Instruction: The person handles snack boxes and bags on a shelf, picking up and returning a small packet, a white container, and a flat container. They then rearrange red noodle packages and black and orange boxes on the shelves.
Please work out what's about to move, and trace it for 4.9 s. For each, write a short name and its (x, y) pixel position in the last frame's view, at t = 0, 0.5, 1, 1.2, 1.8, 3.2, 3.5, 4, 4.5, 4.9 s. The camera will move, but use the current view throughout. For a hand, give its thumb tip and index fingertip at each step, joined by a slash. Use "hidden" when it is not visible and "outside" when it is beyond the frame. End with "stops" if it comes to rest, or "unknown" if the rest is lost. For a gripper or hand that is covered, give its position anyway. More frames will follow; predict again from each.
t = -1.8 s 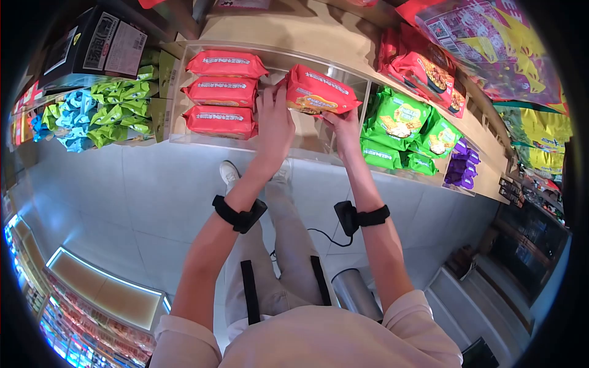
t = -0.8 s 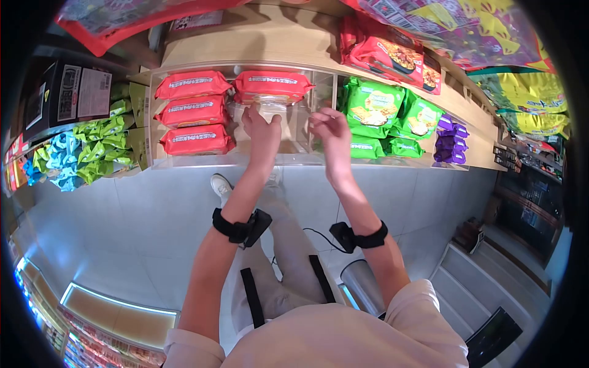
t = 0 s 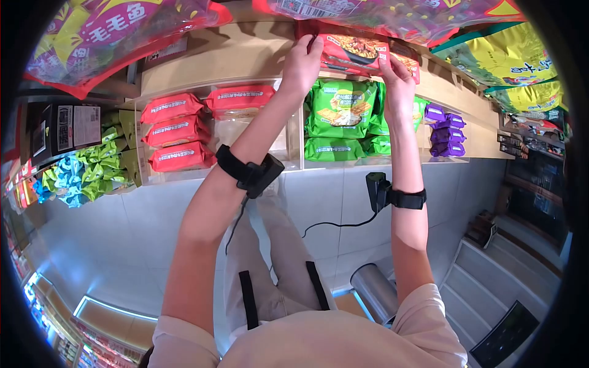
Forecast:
red noodle package: (350, 51) (263, 122) (242, 138) (246, 131) (246, 124) (234, 126) stops
red noodle package: (319, 42) (319, 42) (319, 42) (319, 42) (319, 42) (331, 46) (311, 46) (296, 47) (248, 112) (249, 146)
left hand: (319, 36)/(314, 37) (226, 142)/(217, 118) (218, 157)/(209, 141) (225, 143)/(214, 131) (227, 139)/(218, 129) (298, 45)/(292, 42) (282, 54)/(275, 43) (259, 52)/(254, 48) (221, 144)/(203, 119) (220, 165)/(209, 151)
right hand: (381, 59)/(384, 52) (292, 145)/(301, 118) (261, 156)/(268, 134) (260, 148)/(270, 126) (261, 136)/(271, 124) (351, 53)/(366, 52) (341, 52)/(353, 48) (330, 40)/(332, 45) (277, 108)/(289, 83) (268, 157)/(276, 136)

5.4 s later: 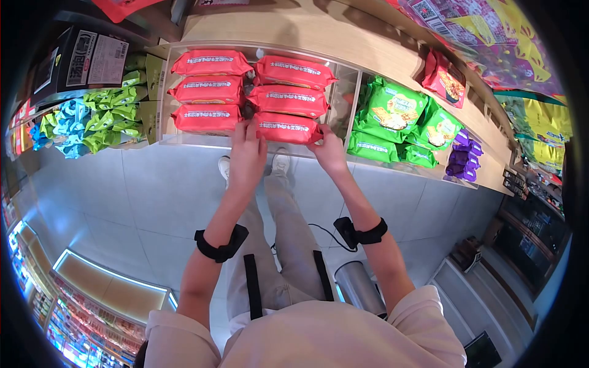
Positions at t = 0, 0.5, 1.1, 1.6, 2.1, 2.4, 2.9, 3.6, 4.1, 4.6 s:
red noodle package: (445, 80) (445, 80) (442, 77) (408, 55) (325, 55) (248, 63) (205, 59) stops
left hand: (261, 138)/(256, 120) (278, 131)/(276, 113) (384, 82)/(383, 71) (394, 53)/(385, 47) (289, 68)/(280, 44) (213, 83)/(200, 63) (174, 80)/(166, 64) (168, 81)/(163, 67) (185, 136)/(180, 121) (230, 172)/(240, 161)
right hand: (306, 143)/(316, 127) (403, 122)/(400, 117) (457, 84)/(456, 86) (428, 65)/(425, 66) (347, 79)/(360, 57) (275, 81)/(291, 54) (228, 73)/(242, 49) (225, 72)/(240, 49) (250, 120)/(259, 99) (342, 226)/(346, 217)

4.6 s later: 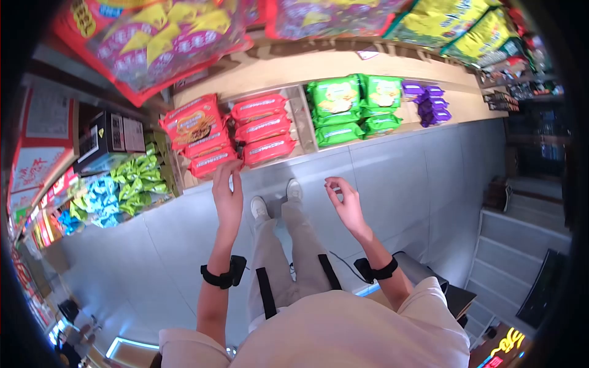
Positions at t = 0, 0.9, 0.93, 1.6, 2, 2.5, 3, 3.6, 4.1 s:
left hand: (235, 173)/(238, 164) (371, 204)/(373, 199) (380, 204)/(382, 199) (460, 166)/(461, 162) (478, 135)/(479, 133) (547, 158)/(552, 158) (561, 193)/(565, 195) (555, 139)/(557, 139) (552, 138)/(555, 141)
right hand: (330, 189)/(328, 181) (429, 245)/(429, 241) (433, 245)/(432, 241) (472, 208)/(471, 204) (484, 192)/(482, 190) (491, 204)/(490, 203) (500, 204)/(500, 203) (513, 173)/(512, 173) (513, 164)/(512, 163)

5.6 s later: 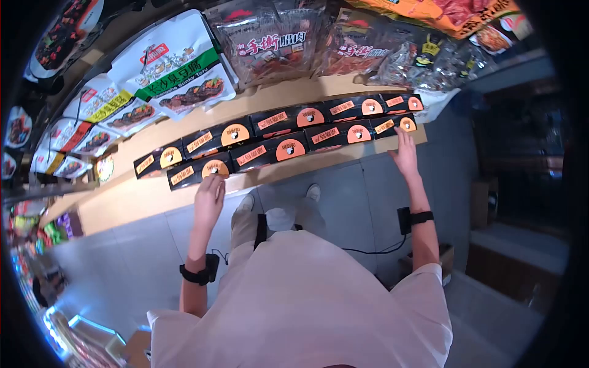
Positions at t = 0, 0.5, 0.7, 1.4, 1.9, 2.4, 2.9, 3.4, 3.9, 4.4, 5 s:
black and orange box: (394, 125) (396, 125) (397, 128) (409, 159) (318, 236) (178, 272) (139, 229) (146, 208) (148, 195) stops
left hand: (223, 185)/(225, 179) (260, 212)/(262, 206) (259, 218)/(261, 212) (282, 199)/(283, 194) (305, 242)/(302, 211) (194, 254)/(176, 236) (142, 227)/(128, 210) (148, 213)/(137, 191) (146, 202)/(137, 180) (141, 195)/(127, 186) (145, 194)/(130, 189)
right hand: (391, 151)/(397, 128) (398, 139)/(393, 113) (397, 138)/(391, 115) (412, 167)/(412, 147) (332, 229)/(324, 206) (217, 257)/(194, 238) (293, 228)/(291, 213) (311, 226)/(313, 213) (315, 229)/(316, 217) (344, 193)/(351, 181) (364, 131)/(368, 133)

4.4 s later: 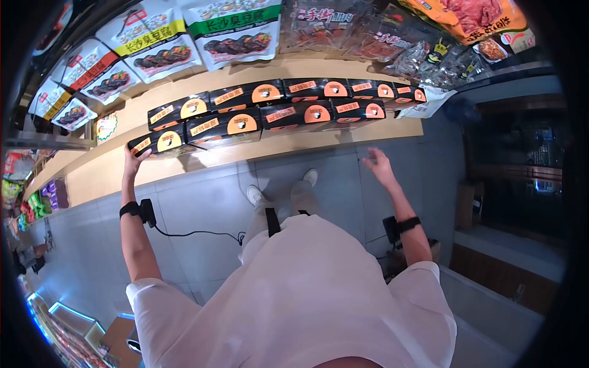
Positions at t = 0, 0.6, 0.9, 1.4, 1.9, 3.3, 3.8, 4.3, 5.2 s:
black and orange box: (157, 144) (162, 144) (174, 138) stops
black and orange box: (224, 127) (227, 124) (242, 121) (247, 121) stops
black and orange box: (296, 116) (299, 114) (314, 112) (319, 112) stops
black and orange box: (359, 111) (361, 110) (372, 110) (375, 112) (370, 112) (388, 113) (397, 111) (400, 109) (404, 110)
left hand: (149, 150)/(133, 140) (155, 147)/(137, 142) (167, 142)/(149, 136) (171, 142)/(149, 135) (177, 140)/(156, 142) (327, 150)/(326, 143) (337, 143)/(335, 135) (335, 145)/(335, 137) (361, 100)/(364, 77)
right hand: (363, 159)/(368, 150) (378, 110)/(380, 114) (388, 111)/(387, 114) (389, 111)/(394, 115) (400, 117)/(401, 121) (395, 122)/(393, 103) (401, 121)/(402, 101) (403, 118)/(404, 99) (410, 98)/(413, 85)

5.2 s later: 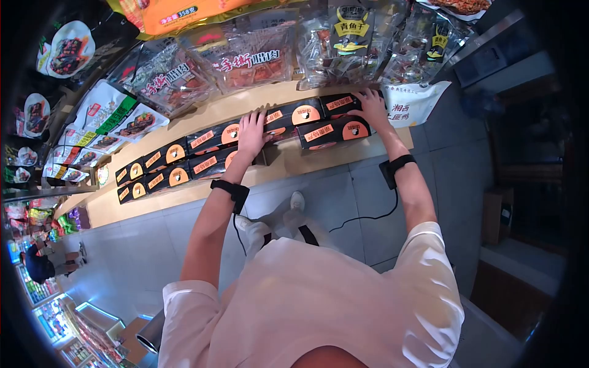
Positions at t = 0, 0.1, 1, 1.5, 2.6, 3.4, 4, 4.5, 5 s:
black and orange box: (335, 132) (335, 132) (335, 132) (335, 132) (335, 132) (329, 135) (294, 142) (287, 144) (283, 145)
black and orange box: (130, 172) (130, 172) (130, 172) (128, 173) (118, 179) stops
black and orange box: (165, 155) (165, 155) (165, 155) (165, 156) (146, 163) (141, 167) stops
black and orange box: (216, 138) (216, 138) (216, 138) (217, 136) (187, 147) stops
black and orange box: (287, 116) (287, 116) (287, 116) (287, 117) (251, 126) (244, 128) stops
black and orange box: (352, 102) (352, 104) (358, 99) (354, 104) (321, 108) (312, 111) stops
left hand: (269, 135)/(263, 108) (268, 134)/(264, 106) (225, 171)/(209, 151) (209, 213)/(194, 199) (232, 175)/(228, 144) (235, 172)/(228, 145) (234, 172)/(227, 145) (234, 173)/(225, 146) (173, 199)/(156, 185)
right hand: (350, 113)/(354, 93) (350, 112)/(353, 92) (378, 101)/(395, 97) (372, 107)/(380, 107) (345, 108)/(355, 114) (345, 137)/(360, 114) (309, 144)/(327, 132) (301, 142)/(320, 129) (311, 140)/(328, 131)

